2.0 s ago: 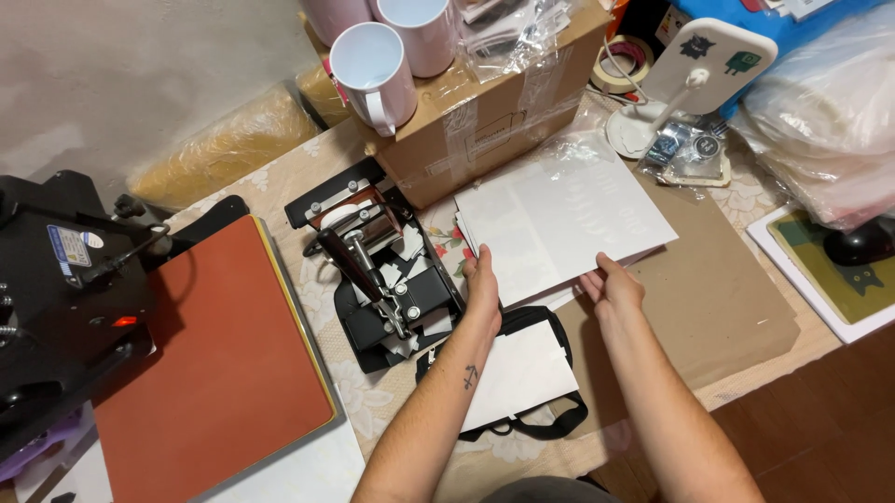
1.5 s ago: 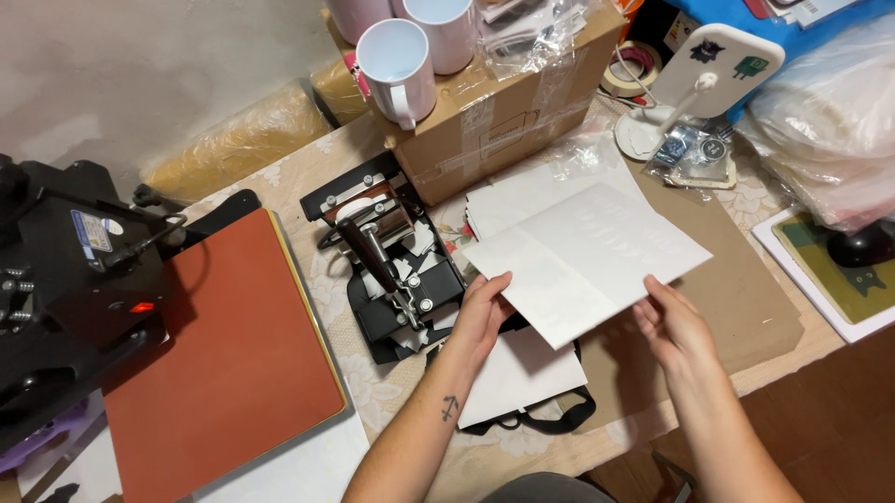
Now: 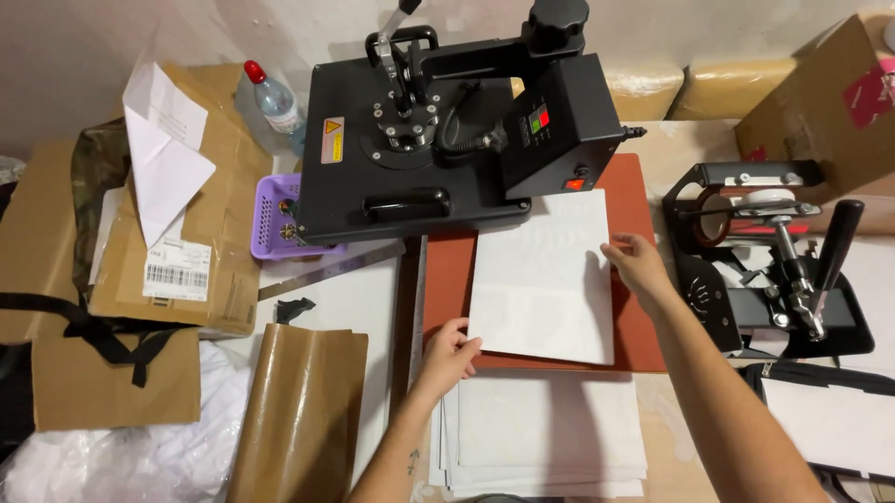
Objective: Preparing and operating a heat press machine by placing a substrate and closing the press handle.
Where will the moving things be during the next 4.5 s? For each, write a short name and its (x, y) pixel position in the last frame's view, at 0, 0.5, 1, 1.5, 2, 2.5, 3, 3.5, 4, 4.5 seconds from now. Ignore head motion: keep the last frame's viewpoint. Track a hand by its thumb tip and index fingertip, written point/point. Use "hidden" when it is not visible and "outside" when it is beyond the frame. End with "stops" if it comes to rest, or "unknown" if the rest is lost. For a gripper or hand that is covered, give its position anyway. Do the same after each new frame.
white substrate sheet: (541, 277) (528, 263) (519, 273) stops
brown teflon sheet: (302, 416) (302, 416) (283, 458) (289, 460) (291, 454) (391, 437) (483, 385) (492, 385) (482, 377) (515, 346)
left hand: (478, 340)/(470, 323) (475, 328)/(457, 306) (351, 440)/(337, 427) (337, 445)/(326, 423) (326, 430)/(321, 418) (372, 356)/(363, 336) (569, 358)/(548, 301) (375, 364)/(353, 363) (370, 384)/(366, 382) (391, 371)/(391, 365)
right hand: (599, 244)/(616, 237) (569, 239)/(596, 222) (589, 312)/(601, 290) (517, 337)/(521, 312) (506, 364)/(512, 341) (402, 449)/(416, 371) (590, 383)/(579, 356) (584, 381)/(604, 369) (605, 359)/(601, 365) (653, 362)/(671, 354)

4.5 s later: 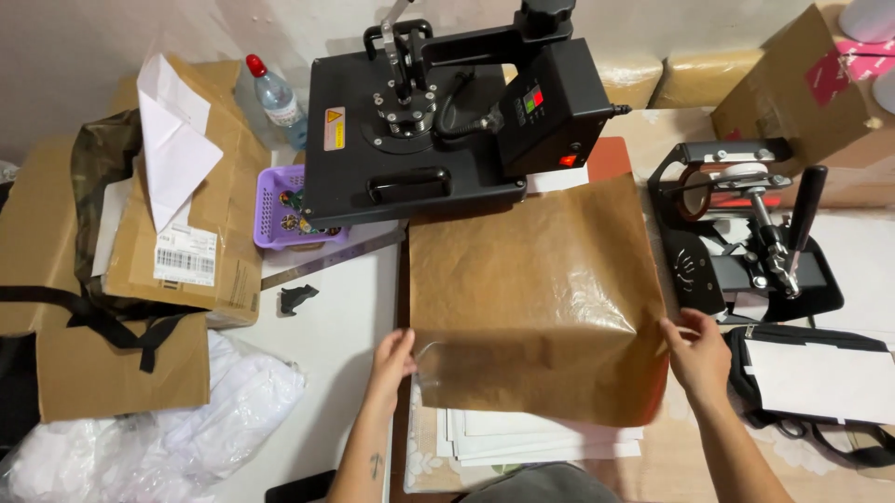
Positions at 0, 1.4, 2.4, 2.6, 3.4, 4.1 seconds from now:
brown teflon sheet: (534, 305) (541, 255) (544, 250) (538, 250) (549, 246) (549, 246)
black swing-away heat press head with lever: (411, 136) (411, 136) (411, 136) (411, 136) (415, 133) (426, 151)
left hand: (412, 332)/(408, 331) (423, 324)/(422, 332) (427, 318)/(410, 315) (404, 239)/(379, 213) (405, 200)/(383, 168) (441, 221)/(413, 193)
right hand: (665, 321)/(682, 315) (663, 313)/(680, 307) (661, 321)/(683, 312) (630, 325)/(640, 296) (470, 372)/(469, 323) (460, 374)/(465, 331)

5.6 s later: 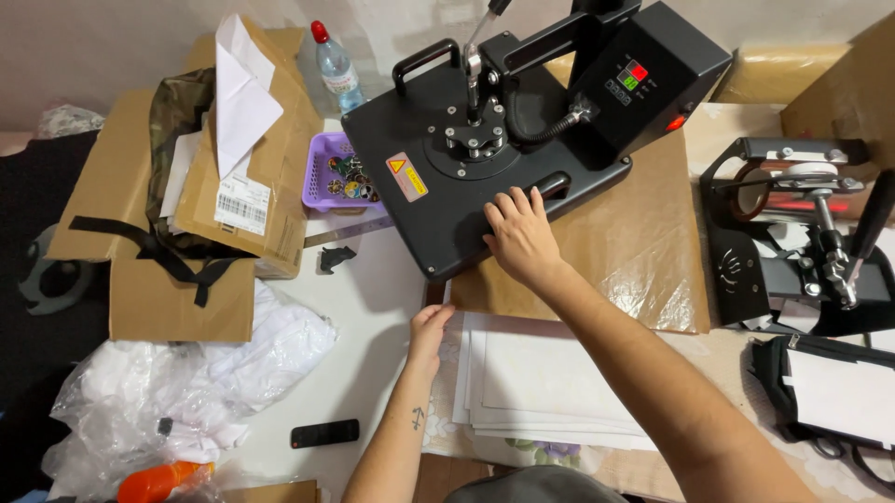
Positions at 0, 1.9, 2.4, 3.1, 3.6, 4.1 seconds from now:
brown teflon sheet: (601, 251) (551, 319) (551, 319) hidden hidden hidden
black swing-away heat press head with lever: (478, 161) hidden hidden (590, 208) (591, 202) (592, 200)
left hand: (453, 306)/(453, 306) (450, 315)/(450, 313) (449, 228)/(436, 221) (490, 175)/(475, 139) (481, 172)/(477, 145) (482, 171)/(477, 145)

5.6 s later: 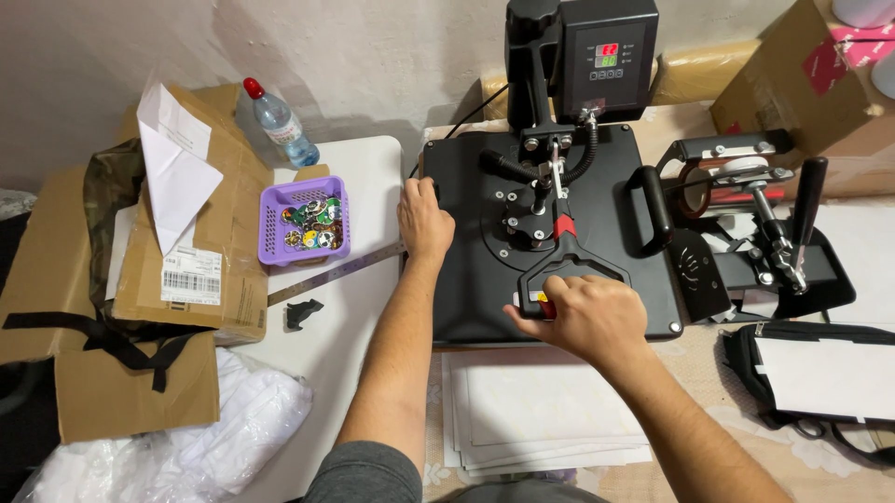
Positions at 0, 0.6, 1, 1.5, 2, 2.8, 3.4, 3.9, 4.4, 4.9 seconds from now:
left hand: (431, 214)/(430, 184) (435, 215)/(424, 187) (435, 214)/(424, 187) (435, 211)/(424, 187) (432, 196)/(410, 176) (430, 195)/(416, 183) (431, 196)/(424, 188) (430, 195)/(425, 209) (430, 195)/(426, 210) (430, 195)/(416, 191)

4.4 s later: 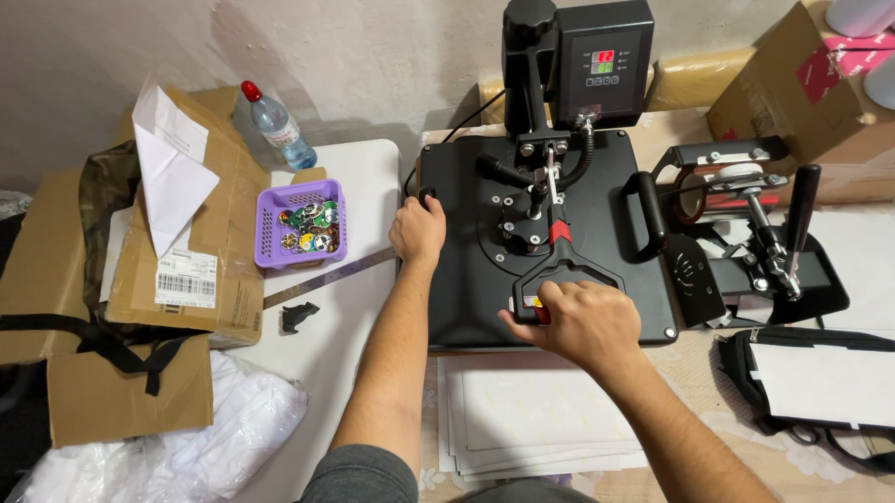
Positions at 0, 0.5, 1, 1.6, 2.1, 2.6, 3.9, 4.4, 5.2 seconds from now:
left hand: (426, 199)/(422, 214) (426, 199)/(412, 195) (434, 202)/(412, 167) (433, 202)/(426, 185) stops
right hand: (509, 316)/(557, 319) (510, 315)/(558, 320) (510, 317)/(557, 319) (511, 313)/(556, 318) (510, 315)/(556, 320) (508, 317)/(557, 320) (499, 323)/(537, 243) (493, 311)/(551, 226) (515, 261)/(574, 237)

